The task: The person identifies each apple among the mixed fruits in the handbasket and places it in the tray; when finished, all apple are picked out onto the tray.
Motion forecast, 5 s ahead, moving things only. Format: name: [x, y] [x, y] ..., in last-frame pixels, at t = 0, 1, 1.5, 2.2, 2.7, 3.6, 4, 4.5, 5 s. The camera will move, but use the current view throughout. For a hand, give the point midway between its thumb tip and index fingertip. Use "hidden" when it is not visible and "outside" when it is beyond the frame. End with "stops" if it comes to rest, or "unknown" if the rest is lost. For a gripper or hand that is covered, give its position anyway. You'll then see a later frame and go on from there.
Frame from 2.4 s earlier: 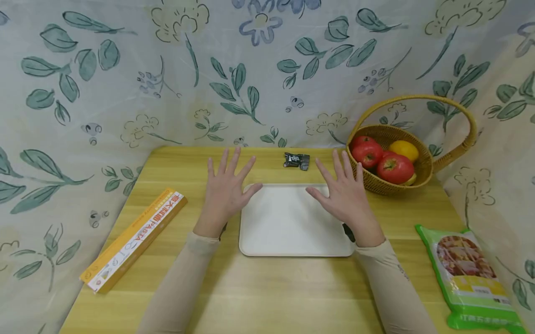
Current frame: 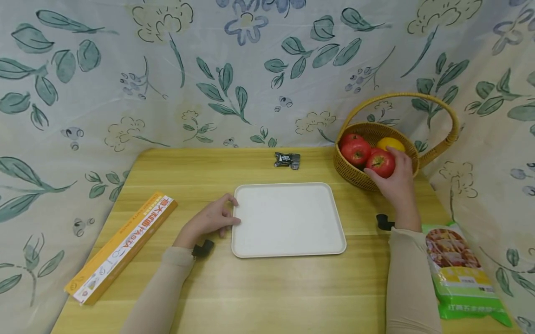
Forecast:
red apple: [380, 164] [381, 164] [386, 158] [331, 165] [282, 184] [254, 193] stops
right hand: [383, 157] [384, 159] [389, 149] [335, 159] [282, 179] [253, 188] [255, 185] [311, 150] [371, 141]

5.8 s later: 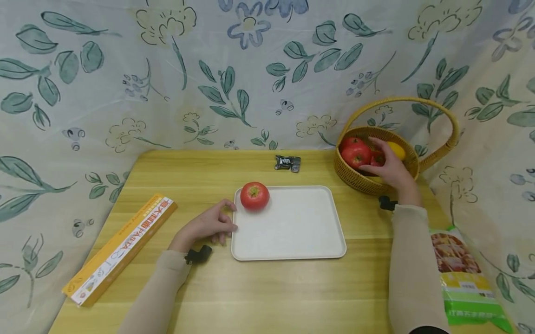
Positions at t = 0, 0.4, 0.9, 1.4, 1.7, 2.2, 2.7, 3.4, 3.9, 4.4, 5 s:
red apple: [357, 155] [357, 155] [356, 156] [356, 155] [356, 156] [356, 155] [358, 152] [345, 159] [316, 185] [308, 196] [309, 196]
right hand: [370, 151] [366, 153] [362, 155] [362, 154] [361, 154] [361, 153] [362, 148] [349, 155] [319, 181] [310, 192] [313, 192]

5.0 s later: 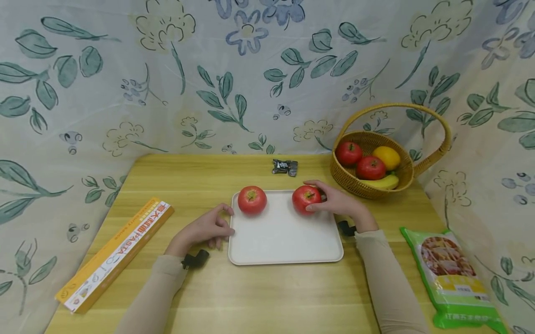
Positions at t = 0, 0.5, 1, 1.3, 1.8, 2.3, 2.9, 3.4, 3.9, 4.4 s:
right hand: [310, 195] [335, 174] [380, 153] [384, 153] [380, 156] [378, 158] [377, 161] [379, 162] [377, 161] [376, 155]

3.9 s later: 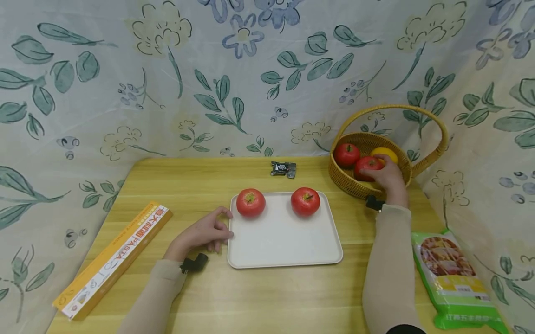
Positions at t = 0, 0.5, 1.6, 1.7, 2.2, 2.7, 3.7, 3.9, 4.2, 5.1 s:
red apple: [367, 169] [368, 163] [277, 205] [272, 212] [255, 235] [252, 244] stops
right hand: [375, 162] [373, 156] [280, 203] [273, 210] [256, 235] [253, 245] [299, 192] [330, 165] [360, 140] [356, 139]

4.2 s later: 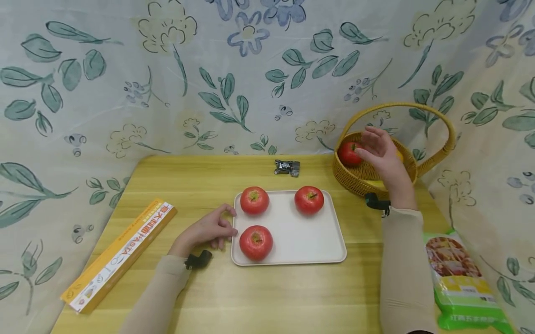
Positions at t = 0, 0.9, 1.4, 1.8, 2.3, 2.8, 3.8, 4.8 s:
red apple: [350, 154] [350, 154] [349, 154] [349, 154] [349, 153] [350, 153] [355, 144] [309, 195]
right hand: [365, 139] [361, 138] [357, 144] [356, 146] [355, 147] [355, 147] [364, 134] [317, 190]

